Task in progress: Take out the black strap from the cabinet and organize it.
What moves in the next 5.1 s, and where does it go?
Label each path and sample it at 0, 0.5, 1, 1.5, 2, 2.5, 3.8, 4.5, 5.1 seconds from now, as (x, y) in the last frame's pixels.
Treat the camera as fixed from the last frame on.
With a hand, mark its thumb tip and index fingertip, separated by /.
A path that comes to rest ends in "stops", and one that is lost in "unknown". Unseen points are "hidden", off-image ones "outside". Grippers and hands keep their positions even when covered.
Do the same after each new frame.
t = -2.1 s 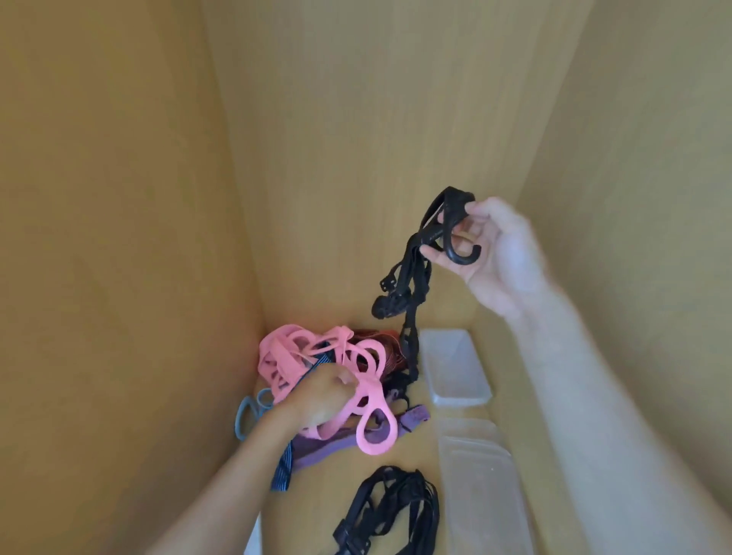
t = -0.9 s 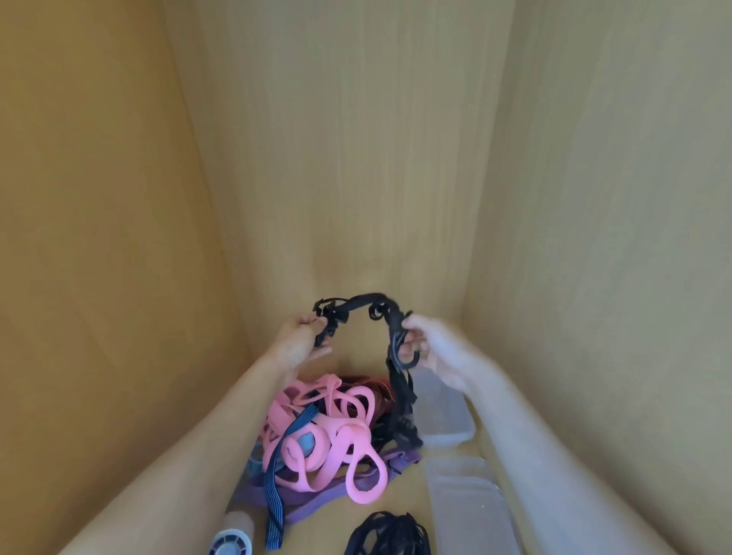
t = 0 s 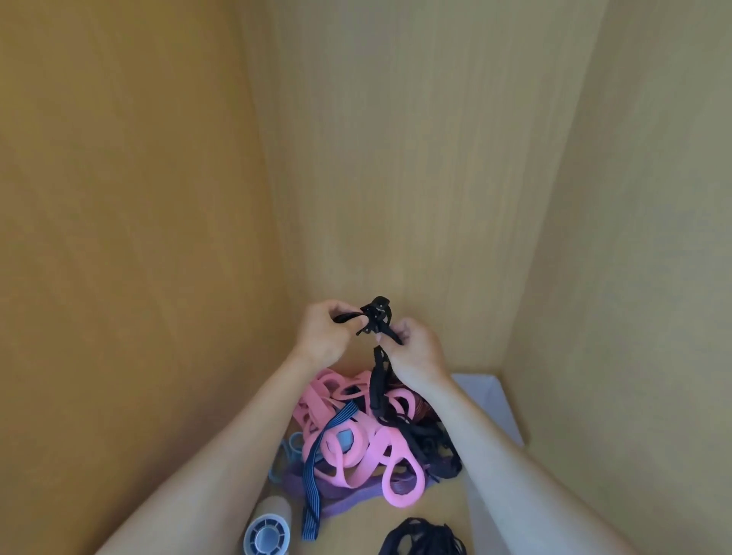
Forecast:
black strap with hooks: (381, 366) (403, 344) (386, 347) (381, 344) (421, 351) (433, 299) (427, 407) (419, 441) (410, 495)
left hand: (365, 319)/(363, 317) (342, 352)/(368, 340) (338, 321)/(340, 304) (324, 336)/(338, 304) (405, 310)/(388, 279) (461, 375)/(451, 344) (394, 363)/(395, 380) (408, 444)/(422, 424) outside/(390, 521)
right hand: (378, 333)/(383, 338) (417, 303)/(404, 309) (411, 363)/(418, 371) (418, 357)/(421, 369) (399, 323)/(401, 299) (451, 205)/(444, 213) (432, 341)/(419, 333) (393, 479)/(423, 387) (459, 485)/(437, 463)

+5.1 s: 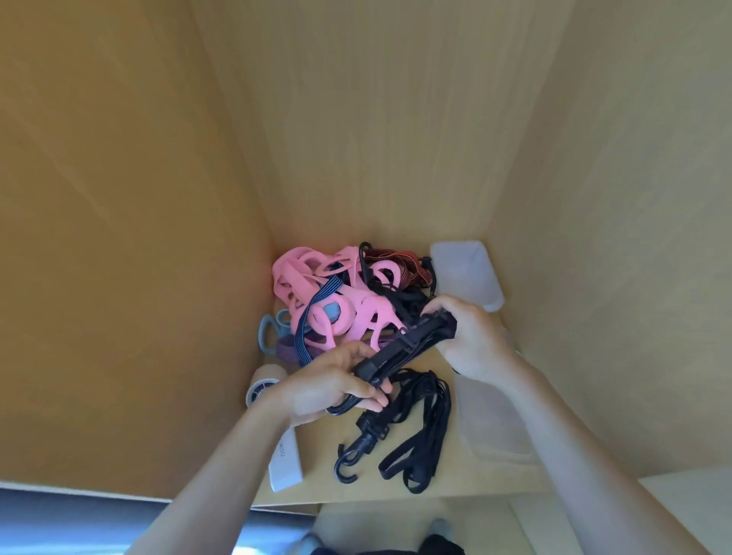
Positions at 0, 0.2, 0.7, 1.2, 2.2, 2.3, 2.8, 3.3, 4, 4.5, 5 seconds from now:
black strap with hooks: (400, 349) (403, 371) (394, 394) (394, 392) (383, 407) (383, 408) (398, 412) (382, 390) stops
black strap with hooks: (409, 426) (409, 426) (409, 426) (406, 438) (381, 437) (382, 438) (426, 443) (417, 439) stops
black strap with hooks and buckles: (400, 300) (400, 300) (400, 300) (400, 300) (400, 300) (400, 300) (400, 300) (393, 291) (414, 235) (419, 178) (421, 131)
pink resistance band with loops: (337, 300) (337, 300) (337, 300) (337, 300) (337, 300) (337, 300) (337, 300) (337, 300) (334, 284) (334, 277) (334, 278)
left hand: (376, 400)/(382, 371) (376, 415)/(385, 396) (377, 433)/(371, 399) (407, 449)/(369, 378) (376, 436)/(378, 390) (378, 435)/(380, 389) (382, 437)/(384, 377) (383, 413)/(378, 340) (356, 319)/(362, 304) (365, 298)/(373, 285) (379, 283)/(385, 249)
right hand: (446, 337)/(425, 320) (453, 346)/(430, 337) (423, 395)/(404, 355) (414, 402)/(402, 359) (399, 431)/(395, 383) (394, 433)/(396, 382) (397, 381)/(406, 346) (400, 309)/(402, 293) (419, 204)/(413, 205) (439, 146)/(422, 142) (441, 65)/(421, 60)

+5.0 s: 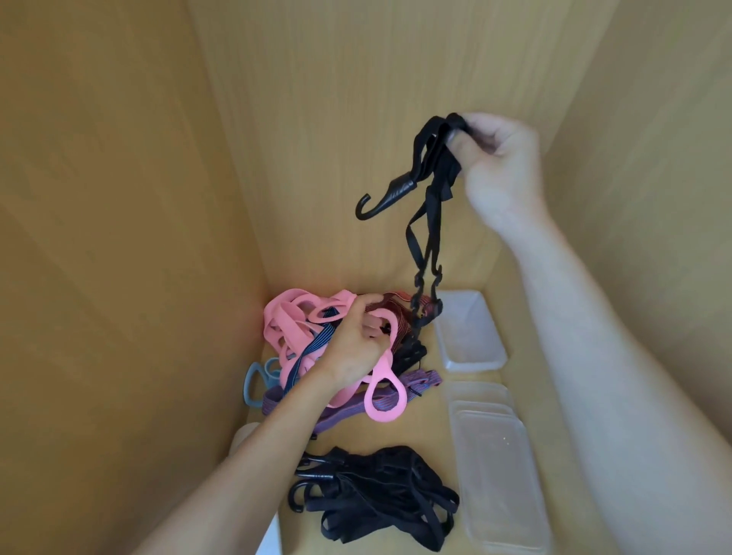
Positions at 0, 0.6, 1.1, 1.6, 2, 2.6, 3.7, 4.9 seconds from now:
black strap with hooks and buckles: (432, 200) (436, 200) (450, 225) (462, 204) (467, 231) (462, 208) (481, 166) (414, 290)
pink resistance band with loops: (332, 338) (346, 362) stops
red and black striped strap: (403, 309) (403, 314) (393, 312) (389, 310) (377, 304) (398, 321) stops
left hand: (377, 339)/(385, 302) (399, 303)/(415, 299) (366, 286)/(389, 283) (357, 280)/(370, 281) (343, 252)/(354, 270) (357, 207)/(368, 203) (400, 133)/(387, 176) (377, 342)/(375, 341)
right hand: (454, 136)/(435, 130) (463, 127)/(440, 128) (497, 159)/(481, 159) (533, 120)/(510, 121) (492, 168)/(476, 173) (486, 121)/(467, 126) (461, 218)/(461, 234) (470, 250)/(460, 252)

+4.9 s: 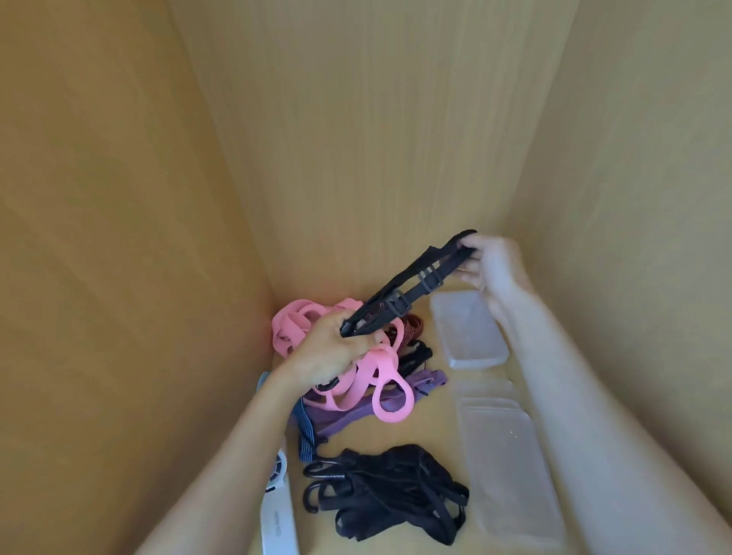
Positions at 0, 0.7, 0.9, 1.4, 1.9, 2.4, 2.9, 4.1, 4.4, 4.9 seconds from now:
black strap with hooks and buckles: (409, 286) (405, 441) (408, 463) (403, 474) (397, 482) (397, 487) (411, 479) stops
black strap with hooks and buckles: (415, 358) (415, 358) (415, 358) (415, 358) (415, 358) (415, 358) (410, 361) (404, 298) (410, 260) (445, 245)
pink resistance band with loops: (349, 372) (349, 372) (349, 372) (349, 372) (349, 372) (349, 372) (349, 372) (329, 349) (324, 345) (328, 341)
left hand: (378, 338)/(375, 337) (344, 441)/(346, 436) (351, 454)/(353, 433) (386, 498)/(368, 429) (394, 528)/(368, 457) (394, 538)/(369, 443) (377, 470)/(363, 421) (375, 413)/(362, 389) (355, 418)/(354, 371) (336, 391)/(342, 369)
right hand: (461, 245)/(452, 248) (461, 444)/(459, 436) (444, 478)/(453, 472) (406, 514)/(434, 420) (396, 509)/(409, 431) (403, 521)/(400, 430) (430, 357)/(427, 364) (416, 267)/(412, 274) (419, 219)/(415, 222) (467, 199)/(456, 200)

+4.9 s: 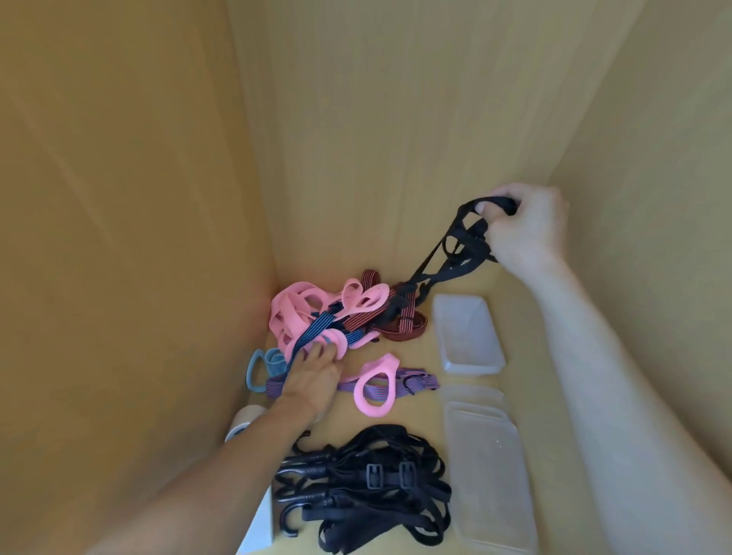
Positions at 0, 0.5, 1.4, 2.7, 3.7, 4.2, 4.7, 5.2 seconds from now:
black strap with hooks and buckles: (457, 246) (467, 223) (461, 263) (449, 314) (460, 225) (480, 218) (487, 217) (486, 239)
pink resistance band with loops: (326, 326) (339, 299) (346, 317) stops
red and black striped strap: (395, 315) (395, 315) (395, 315) (395, 315) (395, 315) (395, 315) (395, 315) (435, 308)
left hand: (325, 378)/(334, 357) (336, 324)/(326, 298) (383, 336)/(383, 337) (345, 308)/(355, 305) (410, 374)/(443, 329) (441, 369)/(469, 330) (452, 366)/(472, 315) (425, 380)/(459, 349)
right hand: (486, 204)/(475, 202) (507, 165)/(505, 168) (489, 227)/(488, 225) (479, 278)/(479, 281) (487, 153)/(486, 162) (513, 142)/(514, 151) (522, 148)/(528, 157) (523, 180)/(525, 187)

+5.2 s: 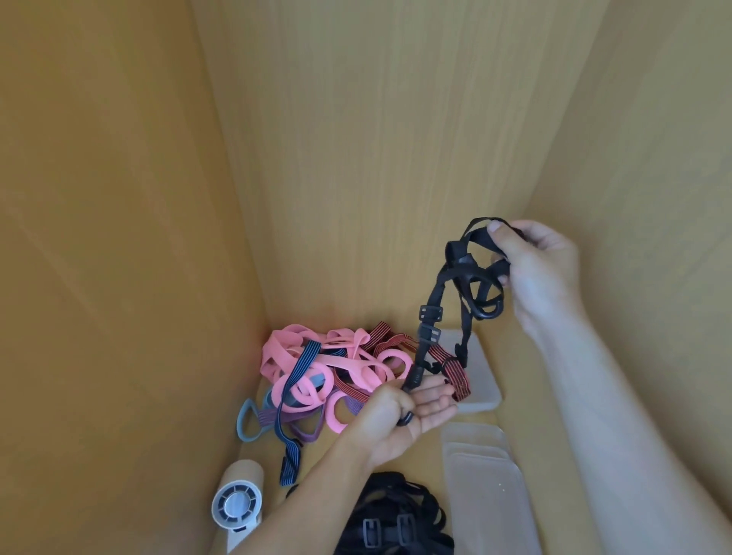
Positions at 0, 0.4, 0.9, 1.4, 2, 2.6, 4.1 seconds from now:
black strap with hooks and buckles: (463, 280) (436, 303) (398, 304) (378, 301) (381, 319) (369, 309) (418, 283)
red and black striped strap: (417, 352) (407, 334) (375, 335) (360, 340) (350, 337) (345, 333) (345, 333)
left hand: (416, 424)/(448, 389) (403, 401)/(421, 356) (335, 355)/(350, 321) (318, 375)/(324, 355) (320, 356)/(336, 324) (298, 322)/(309, 303) (418, 355)/(408, 338)
right hand: (491, 225)/(493, 231) (462, 258)/(464, 270) (430, 275)/(432, 286) (413, 258)/(413, 266) (413, 295)/(415, 305) (395, 279)/(395, 290) (425, 213)/(423, 223)

